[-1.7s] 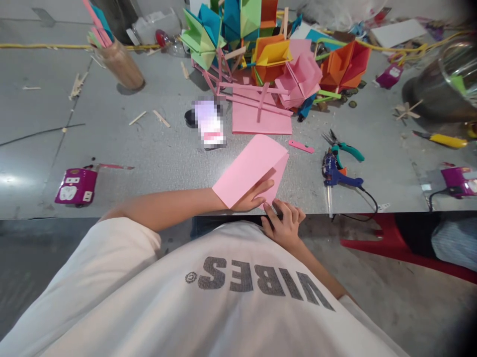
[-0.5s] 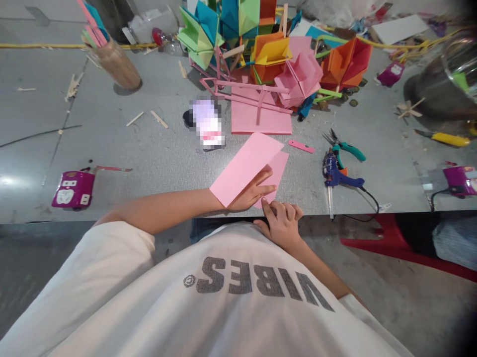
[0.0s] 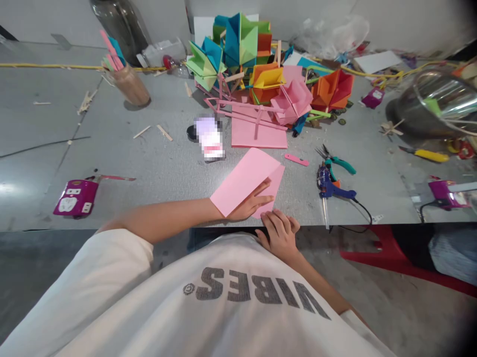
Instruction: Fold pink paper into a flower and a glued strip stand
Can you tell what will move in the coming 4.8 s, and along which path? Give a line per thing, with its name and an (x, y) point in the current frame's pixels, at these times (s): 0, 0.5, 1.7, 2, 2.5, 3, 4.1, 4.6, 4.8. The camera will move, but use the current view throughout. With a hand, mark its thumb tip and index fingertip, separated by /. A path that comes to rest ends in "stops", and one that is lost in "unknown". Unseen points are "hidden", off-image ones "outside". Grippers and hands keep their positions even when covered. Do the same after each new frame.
pink paper sheet: (250, 182) (249, 179) (250, 172) (250, 172) (249, 174) (249, 173) (244, 167) (251, 174) (253, 177)
left hand: (260, 204)/(273, 199) (261, 203)/(271, 198) (253, 202)/(271, 197) (254, 202)/(270, 196) (254, 201)/(267, 188) (254, 202)/(268, 188) (248, 195)/(264, 181) (248, 222)/(253, 201) (249, 233)/(253, 210)
right hand: (258, 227)/(260, 214) (252, 228)/(256, 208) (248, 231)/(252, 208) (247, 230)/(252, 206) (255, 234)/(257, 214) (249, 233)/(255, 205) (241, 229)/(252, 195) (239, 228)/(250, 196) (240, 233)/(253, 200)

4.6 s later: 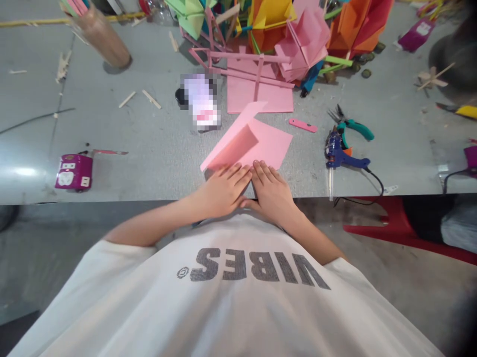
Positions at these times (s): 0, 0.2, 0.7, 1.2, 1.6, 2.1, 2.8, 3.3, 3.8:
pink paper sheet: (250, 144) (252, 147) (252, 148) (251, 150) (247, 162) (289, 66) (326, 97) (254, 154) (243, 152)
left hand: (246, 195)/(252, 174) (248, 205)/(252, 183) (254, 206)/(253, 181) (245, 202)/(252, 188) (229, 218)/(230, 219) (306, 225)/(312, 190) (275, 213)/(287, 209) (238, 180)/(246, 157) (247, 185)/(252, 178)
right hand: (237, 200)/(250, 168) (238, 205)/(252, 173) (248, 205)/(253, 178) (251, 199)/(253, 184) (268, 188)/(264, 188) (314, 121)/(314, 128) (276, 152)/(267, 154) (250, 185)/(245, 188) (258, 192)/(248, 188)

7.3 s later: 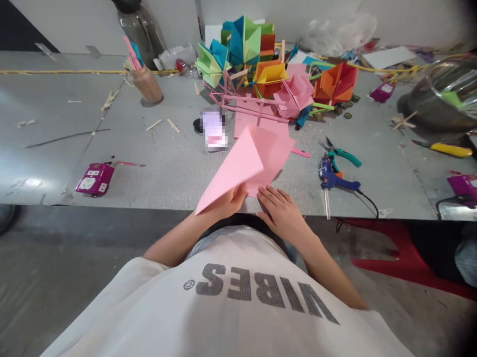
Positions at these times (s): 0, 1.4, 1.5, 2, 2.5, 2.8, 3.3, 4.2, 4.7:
right hand: (258, 210)/(254, 196) (255, 224)/(269, 187) (258, 219)/(269, 191) (259, 224)/(261, 204) (256, 220)/(259, 197) (251, 223)/(253, 191) (250, 220)/(257, 190) (246, 220)/(249, 194) (241, 218)/(244, 186)

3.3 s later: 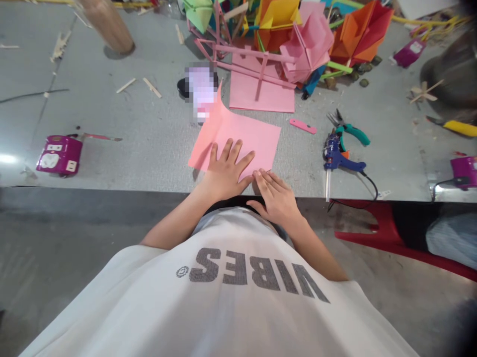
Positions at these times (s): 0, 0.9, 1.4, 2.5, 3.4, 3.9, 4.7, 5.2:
pink paper sheet: (238, 139) (242, 138) (241, 134) (232, 142) (259, 153) (251, 156) (260, 167) (260, 161)
left hand: (251, 177)/(253, 152) (238, 172)/(252, 162) (234, 173)/(250, 154) (243, 197)/(245, 173) (245, 200)/(247, 180) (247, 194)/(242, 168) (245, 200)/(247, 189) (249, 193)/(248, 176)
right hand: (246, 202)/(254, 170) (242, 202)/(245, 175) (236, 200)/(240, 166) (232, 202)/(241, 161) (241, 199)/(250, 177) (238, 190)/(246, 168) (243, 198)/(249, 188) (244, 192)/(250, 174)

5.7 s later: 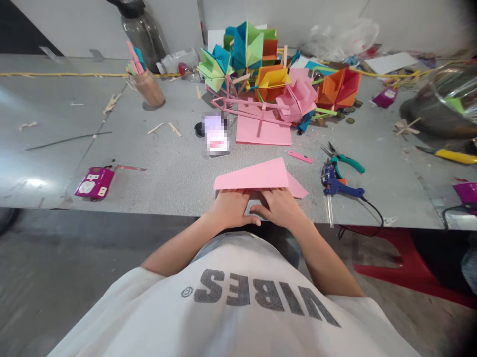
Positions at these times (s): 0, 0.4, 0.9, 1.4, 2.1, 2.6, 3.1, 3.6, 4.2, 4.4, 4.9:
pink paper sheet: (260, 178) (261, 171) (259, 192) (261, 179) (257, 172) (259, 184) (253, 171) (254, 166) (258, 160) (260, 158) (256, 175)
left hand: (261, 223)/(254, 190) (263, 210)/(254, 179) (263, 233)/(254, 204) (268, 224)/(258, 188) (269, 219)/(258, 185) (264, 231)/(256, 196) (259, 228)/(251, 187) (261, 216)/(250, 175) (260, 193)/(255, 156) (260, 189)/(256, 154) (260, 222)/(256, 184)
right hand: (250, 207)/(254, 190) (254, 202)/(258, 187) (256, 218)/(258, 203) (256, 209)/(260, 190) (260, 211)/(260, 192) (259, 216)/(260, 199) (257, 218)/(263, 185) (256, 211)/(259, 178) (258, 181)/(261, 156) (259, 180)/(260, 158) (254, 214)/(255, 187)

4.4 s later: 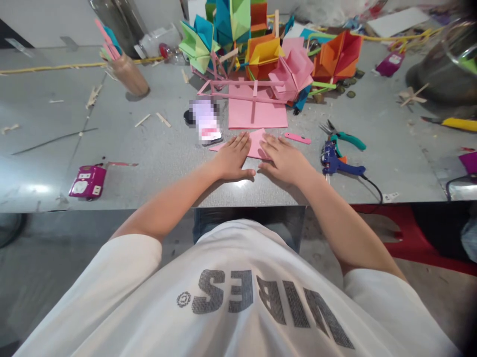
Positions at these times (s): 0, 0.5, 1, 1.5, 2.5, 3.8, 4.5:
pink paper sheet: (255, 143) (252, 160) (250, 158) (254, 153) (259, 153) (256, 150) (253, 152)
left hand: (257, 175)/(251, 139) (259, 207)/(253, 170) (257, 206)/(248, 165) (258, 188)/(251, 145) (260, 183)/(256, 156) (252, 160)/(252, 143) (245, 145)/(244, 149)
right hand: (256, 165)/(255, 142) (253, 201)/(252, 173) (252, 191)/(251, 162) (252, 159)/(254, 135) (253, 178)/(255, 158) (260, 158)/(255, 129) (259, 158)/(257, 149)

